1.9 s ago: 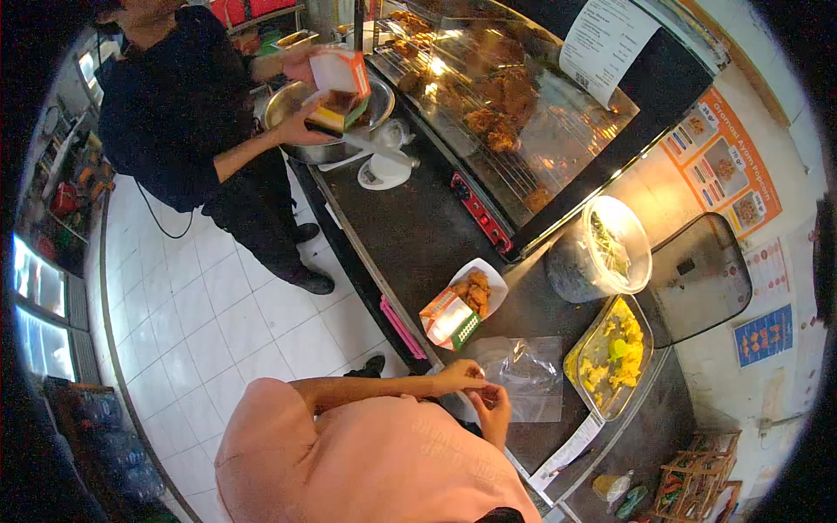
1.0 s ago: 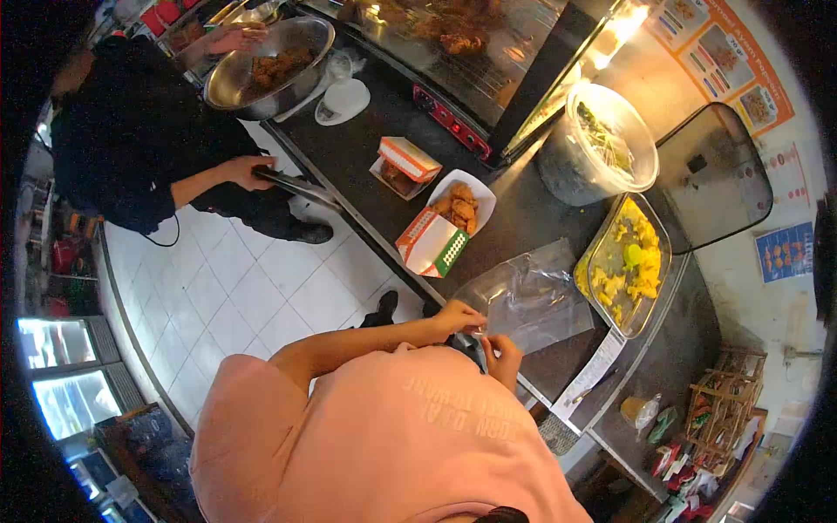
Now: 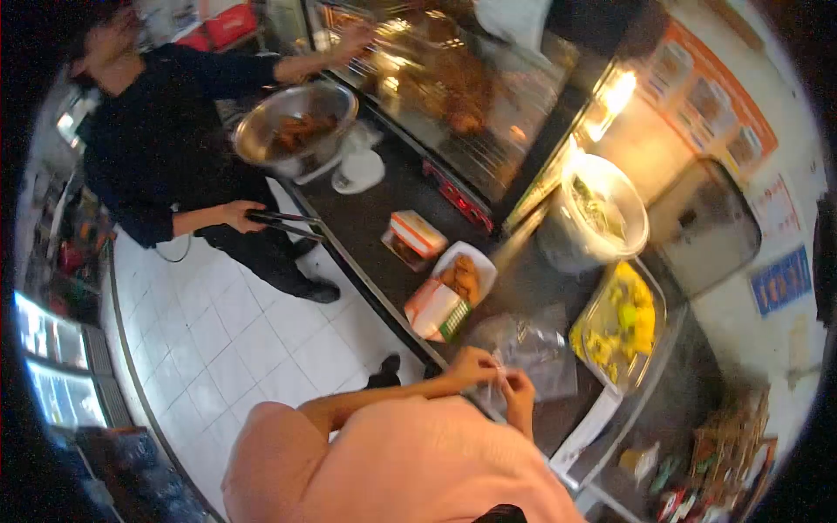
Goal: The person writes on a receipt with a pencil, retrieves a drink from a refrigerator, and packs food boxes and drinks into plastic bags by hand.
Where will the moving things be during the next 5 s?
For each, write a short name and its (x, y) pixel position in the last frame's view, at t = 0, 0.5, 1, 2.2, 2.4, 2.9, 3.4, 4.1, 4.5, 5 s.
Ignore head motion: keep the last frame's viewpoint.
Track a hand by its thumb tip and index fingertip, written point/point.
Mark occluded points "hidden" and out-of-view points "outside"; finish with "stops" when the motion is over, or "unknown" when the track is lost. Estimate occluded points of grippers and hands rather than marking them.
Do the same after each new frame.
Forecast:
large clear plastic bag: (526, 356) (520, 358) (520, 348) (505, 358) stops
black pencil: hidden hidden hidden (669, 455) (652, 388) (532, 71) (513, 58) (514, 67) (548, 168) (582, 426)
left hand: (498, 375)/(497, 373) (500, 365)/(496, 364) (507, 347)/(494, 345) (400, 3)/outside outside (506, 2)/outside (505, 5)/outside unknown
right hand: (502, 378)/(500, 377) (514, 372)/(509, 373) (601, 434)/(611, 438) (671, 439)/(681, 435) (673, 345)/(677, 325) (503, 5)/(522, 5) (502, 10)/(513, 13) (509, 12)/(520, 14) (561, 108)/(571, 112) (593, 426)/(607, 418)

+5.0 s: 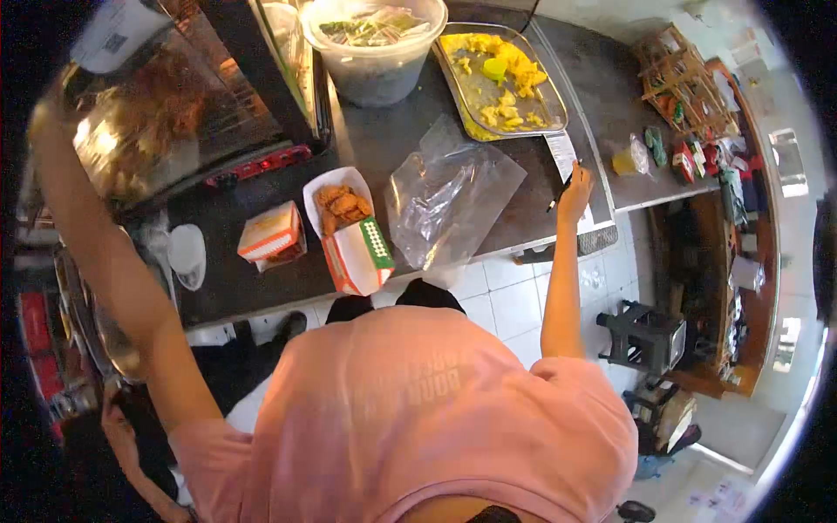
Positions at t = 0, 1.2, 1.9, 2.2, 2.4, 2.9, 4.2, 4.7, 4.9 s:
large clear plastic bag: (447, 196) (447, 196) (470, 210) (467, 209) (468, 210) (485, 246) (557, 298) (561, 291) (564, 289)
black pencil: (565, 187) hidden hidden hidden hidden (542, 178) stops
short white receipt with QR code: (118, 33) (422, 161) stops
right hand: (573, 178)/(576, 162) (500, 243)/(490, 230) (494, 244)/(484, 233) (492, 248)/(482, 237) (497, 246)/(484, 235) (541, 278)/(542, 271) (639, 326)/(639, 320) (642, 292)/(636, 287) (622, 313)/(617, 304)

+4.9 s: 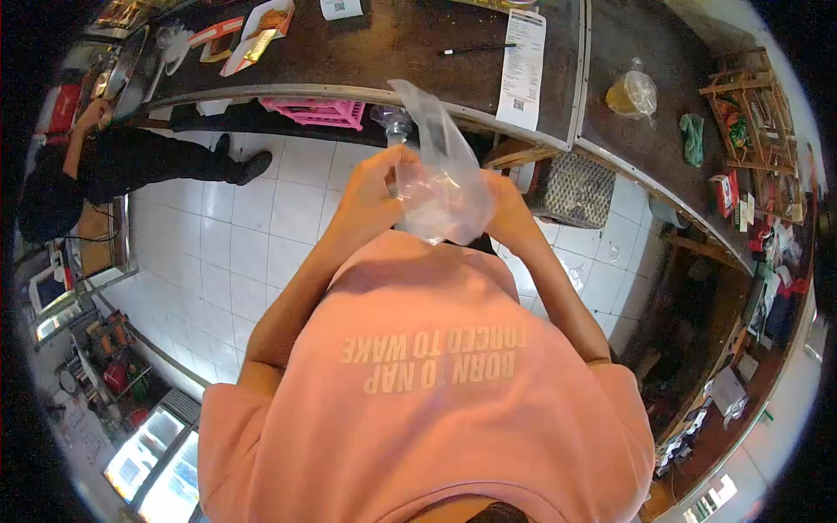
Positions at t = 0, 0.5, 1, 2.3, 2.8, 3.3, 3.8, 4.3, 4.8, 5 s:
large clear plastic bag: (442, 177) (453, 150) (497, 180) (753, 254) (731, 182) (706, 172) (733, 183) (754, 203) (761, 204) (764, 204)
red food box with rooster logo: (723, 194) (723, 194) (723, 194) (723, 194) (726, 195) (776, 189) (747, 182) (754, 201) stops
small white food box with yellow lettering: (743, 216) (743, 216) (743, 216) (743, 216) (743, 216) (743, 216) (743, 216) (746, 218) (751, 205) (728, 190)
left hand: (425, 182)/(422, 173) (422, 148)/(413, 93) (340, 124)/(291, 116) (760, 197)/(771, 173) (742, 164)/(738, 159) (709, 163)/(703, 164) (726, 181)/(724, 175) (763, 198)/(757, 191) (772, 204)/(771, 187) (775, 200)/(772, 177)
right hand: (455, 206)/(453, 187) (479, 146)/(491, 121) (606, 246)/(627, 260) (767, 297)/(767, 294) (740, 215)/(744, 187) (775, 218)/(786, 179) (744, 202)/(756, 168) (760, 234)/(763, 202) (768, 234)/(781, 209) (747, 216)/(755, 193)

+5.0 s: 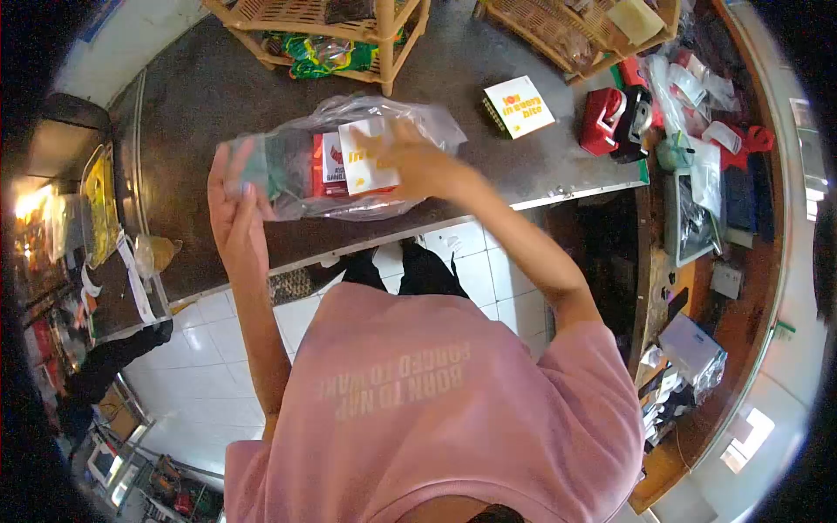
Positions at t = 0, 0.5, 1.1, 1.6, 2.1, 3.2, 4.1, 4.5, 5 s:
large clear plastic bag: (347, 157) (381, 150) (332, 169) (344, 155) (386, 120) (410, 116) stops
small white food box with yellow lettering: (369, 156) (377, 135) stops
small white food box with yellow lettering: (518, 107) (509, 92) (400, 147) (451, 111) stops
small clear plastic bag: hidden hidden hidden hidden hidden hidden (699, 236) (729, 248) (753, 210)
left hand: (255, 184)/(227, 144) (271, 214)/(225, 169) (227, 249)/(182, 210) (195, 189)/(161, 153) (282, 164)/(239, 77) (626, 89)/(613, 58) (722, 209)/(721, 207) (726, 247)/(728, 240) (744, 213)/(747, 184)
right hand: (383, 190)/(358, 137) (506, 106)/(511, 84) (339, 179)/(355, 155) (496, 124)/(498, 114) (522, 76)/(533, 50) (705, 226)/(706, 225) (700, 235)/(700, 243) (743, 243)/(740, 242) (767, 196)/(763, 193)

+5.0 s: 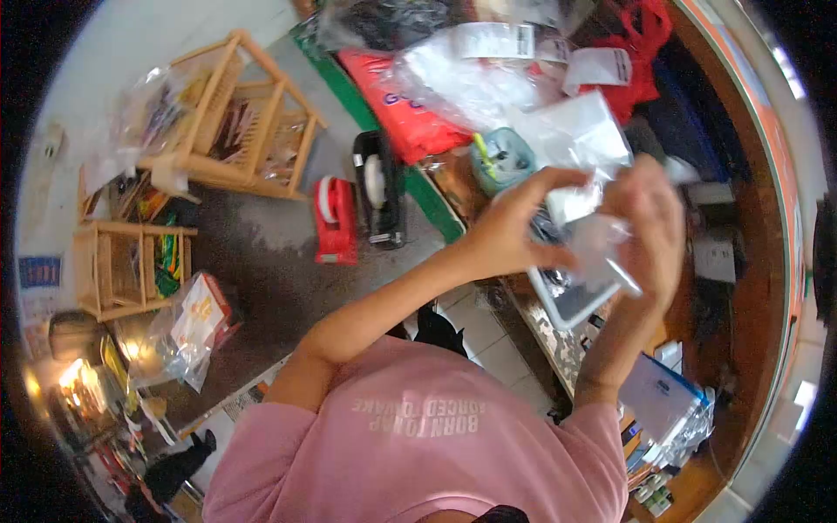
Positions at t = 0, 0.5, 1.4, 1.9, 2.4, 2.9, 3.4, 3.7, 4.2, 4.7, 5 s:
large clear plastic bag: (183, 329) (183, 329) (183, 329) (181, 336) (185, 334) (181, 338) (215, 306) (200, 331) (222, 329) (257, 298) (265, 275)
red food box with rooster logo: (225, 320) (225, 320) (225, 320) (225, 320) (225, 320) (225, 320) (236, 335) (208, 361) hidden hidden hidden
small white food box with yellow lettering: (188, 340) (188, 340) (188, 340) (188, 340) (188, 340) (188, 340) (195, 339) (187, 353) (201, 327) (230, 260) (241, 252)
small white food box with yellow lettering: (210, 312) (210, 312) (210, 312) (210, 312) (210, 312) (210, 312) (215, 312) (198, 318) (245, 324) (284, 322) (297, 303)
small clear plastic bag: (599, 251) (234, 247) (181, 319) (130, 362) hidden hidden hidden hidden hidden hidden hidden
black plastic utensil: hidden hidden (186, 269) (144, 373) hidden hidden hidden hidden hidden hidden hidden
left hand: (577, 265)/(578, 179) (226, 262)/(225, 250) (166, 327)/(146, 309) (142, 393)/(137, 382) (135, 386)/(126, 370) (132, 379)/(128, 363) (176, 346)/(171, 339) (153, 345)/(142, 335) (203, 356)/(183, 336) (225, 312)/(213, 295) (228, 306)/(223, 298)
right hand: (635, 186)/(623, 181) (304, 19)/(306, 16) (194, 295)/(176, 253) (125, 356)/(121, 350) (161, 344)/(157, 333) (123, 393)/(105, 369) (134, 369)/(106, 335) (161, 360)/(155, 344) (174, 362)/(171, 344) (207, 340)/(187, 329) (218, 286)/(234, 282)

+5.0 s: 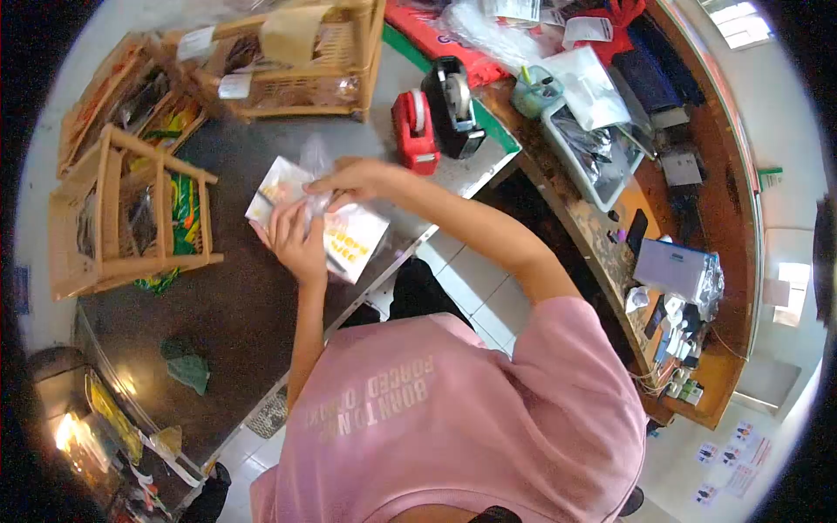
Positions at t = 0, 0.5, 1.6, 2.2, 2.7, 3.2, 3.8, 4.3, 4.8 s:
large clear plastic bag: (318, 209) (329, 194) (268, 260) (267, 277) (253, 277) (256, 275) (258, 279) (254, 288) (213, 368)
small white food box with yellow lettering: (279, 194) (254, 226) stops
small white food box with yellow lettering: (351, 241) (329, 252) stops
thin white cable tie: hidden hidden (348, 208) (328, 215) (305, 224) (266, 255) (271, 252) (267, 251) hidden
left hand: (316, 216)/(309, 208) (308, 209)/(313, 210) (259, 267)/(254, 264) (246, 275)/(249, 261) (259, 285)/(251, 275) (269, 263)/(263, 261) (272, 261)/(266, 261) (272, 263)/(266, 261) (182, 380)/(179, 382)
right hand: (310, 187)/(319, 190) (536, 74)/(539, 72) (365, 190)/(361, 185) (266, 250)/(256, 246) (276, 260)/(260, 259) (273, 251)/(267, 248) (279, 246)/(272, 247) (271, 252)/(278, 248) (206, 364)/(198, 360)

